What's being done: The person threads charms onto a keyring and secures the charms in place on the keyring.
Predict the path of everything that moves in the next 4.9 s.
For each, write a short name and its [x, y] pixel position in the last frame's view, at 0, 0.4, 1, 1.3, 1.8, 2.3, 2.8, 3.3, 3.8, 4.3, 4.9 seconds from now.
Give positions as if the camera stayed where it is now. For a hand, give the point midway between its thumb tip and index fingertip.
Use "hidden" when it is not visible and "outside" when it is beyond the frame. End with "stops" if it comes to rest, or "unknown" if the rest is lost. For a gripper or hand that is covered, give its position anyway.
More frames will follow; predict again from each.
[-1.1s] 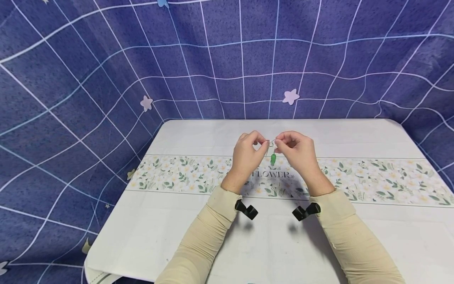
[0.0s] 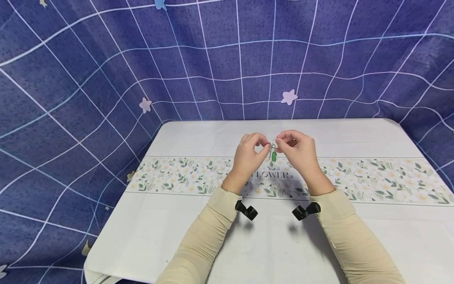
keyring with key and green charm: [273, 151] [274, 151] [276, 152] [276, 152] [276, 152] [273, 151] [271, 148] [269, 147] [268, 147] [266, 147] [263, 146]
left hand: [263, 144] [264, 145] [266, 147] [267, 148] [268, 149] [264, 149] [260, 146] [256, 142] [254, 140] stops
right hand: [273, 138] [274, 138] [274, 137] [274, 137] [275, 137] [274, 137] [274, 138] [272, 139] [269, 141] [266, 142] [264, 145]

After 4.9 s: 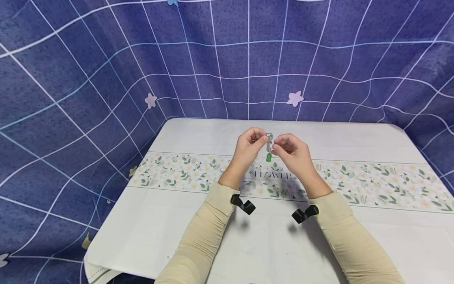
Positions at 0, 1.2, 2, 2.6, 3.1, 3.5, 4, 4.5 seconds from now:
keyring with key and green charm: [270, 146] [269, 146] [268, 146] [271, 147] [275, 150] [277, 154] [281, 159] [283, 162]
left hand: [261, 137] [261, 138] [260, 138] [258, 138] [257, 143] [258, 148] [261, 154] [264, 161]
right hand: [270, 144] [264, 153] [263, 156] [271, 156] [280, 157] [286, 157] [291, 160] [293, 160]

